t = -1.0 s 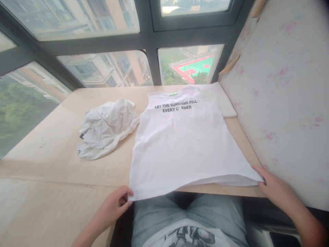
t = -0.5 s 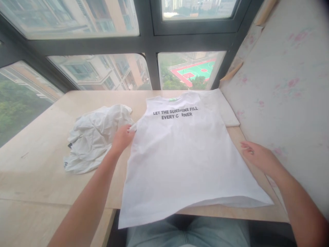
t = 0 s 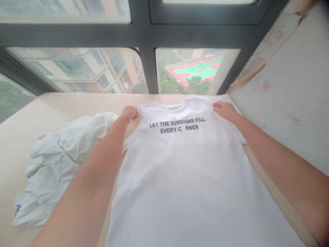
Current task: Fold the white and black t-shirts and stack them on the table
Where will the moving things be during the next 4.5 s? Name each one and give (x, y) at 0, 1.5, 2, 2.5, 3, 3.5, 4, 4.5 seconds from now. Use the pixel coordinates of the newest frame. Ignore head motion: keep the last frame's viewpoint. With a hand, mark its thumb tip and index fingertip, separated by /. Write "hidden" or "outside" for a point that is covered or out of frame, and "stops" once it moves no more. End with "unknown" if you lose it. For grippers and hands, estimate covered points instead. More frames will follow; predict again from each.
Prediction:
white sleeveless t-shirt with black lettering: (185, 172) (184, 163) (187, 160) (184, 162) (184, 162) (184, 162) (186, 165) (188, 167)
left hand: (139, 107)/(139, 108) (145, 105)/(144, 105) (146, 98)/(147, 94) (143, 114)/(143, 108) (116, 159)/(121, 146) (118, 205)/(113, 194) (105, 246)/(100, 227) (119, 239)/(118, 216)

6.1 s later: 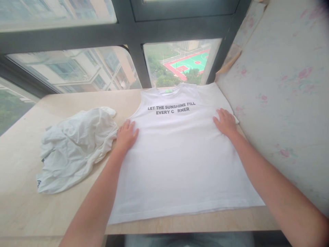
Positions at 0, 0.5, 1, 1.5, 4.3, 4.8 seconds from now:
white sleeveless t-shirt with black lettering: (178, 148) (178, 148) (178, 148) (178, 148) (167, 152) (162, 154)
left hand: (137, 129)/(133, 123) (128, 153)/(128, 146) (119, 194)/(118, 181) (125, 206)/(124, 192) unknown
right hand: (215, 118)/(217, 111) (232, 141)/(230, 134) (251, 184)/(251, 175) (256, 191)/(254, 185) (172, 116)/(172, 109) (169, 121)/(167, 119)

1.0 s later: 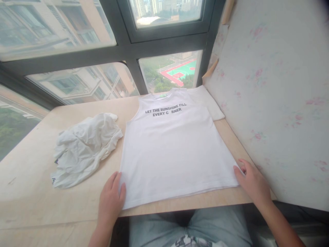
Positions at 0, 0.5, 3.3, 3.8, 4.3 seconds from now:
white sleeveless t-shirt with black lettering: (174, 144) (174, 144) (166, 150) (160, 150) (159, 150)
left hand: (123, 183)/(122, 174) (129, 191)/(127, 180) unknown
right hand: (236, 167)/(237, 161) (241, 172)/(241, 169) (167, 116)/(167, 111) (164, 121)/(162, 119) (167, 114)/(167, 114)

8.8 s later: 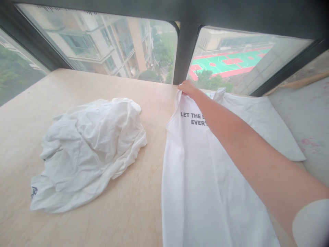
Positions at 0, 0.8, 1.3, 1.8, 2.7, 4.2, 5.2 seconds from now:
white sleeveless t-shirt with black lettering: (208, 172) (220, 182) (221, 182) (226, 181) (220, 179) (219, 207) (217, 186)
right hand: (180, 89)/(181, 89) (200, 119)/(198, 118) (204, 125)/(203, 126) (205, 125)/(204, 123) outside outside (188, 107)/(182, 99)

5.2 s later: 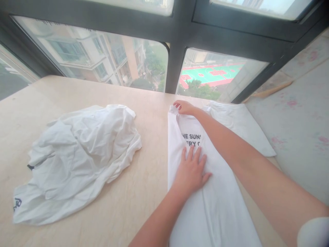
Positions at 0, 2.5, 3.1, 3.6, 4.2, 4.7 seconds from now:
left hand: (212, 174)/(206, 156) (211, 173)/(206, 156) (211, 173)/(206, 156) (211, 172)/(206, 155) (209, 166)/(206, 151) (202, 210)/(204, 193)
right hand: (179, 113)/(174, 106) (203, 108)/(206, 106) (203, 112)/(203, 109) (199, 121)/(199, 113) (249, 208)/(241, 199) outside

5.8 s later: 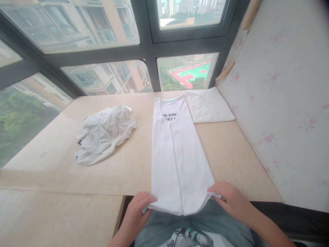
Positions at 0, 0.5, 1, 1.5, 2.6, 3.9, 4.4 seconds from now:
white sleeveless t-shirt with black lettering: (177, 151) (178, 168) (171, 134) (172, 133) (171, 140) (176, 155) (227, 148)
left hand: (150, 204)/(158, 204) (145, 185)/(150, 186) (152, 127)/(149, 123) (150, 161)/(148, 157) (152, 162)/(148, 163) (150, 168)/(154, 163) (158, 135)/(162, 135)
right hand: (215, 195)/(208, 195) (223, 175)/(217, 176) (193, 115)/(190, 109) (201, 149)/(200, 147) (200, 155)/(201, 157) (210, 161)/(203, 162) (304, 122)/(294, 135)

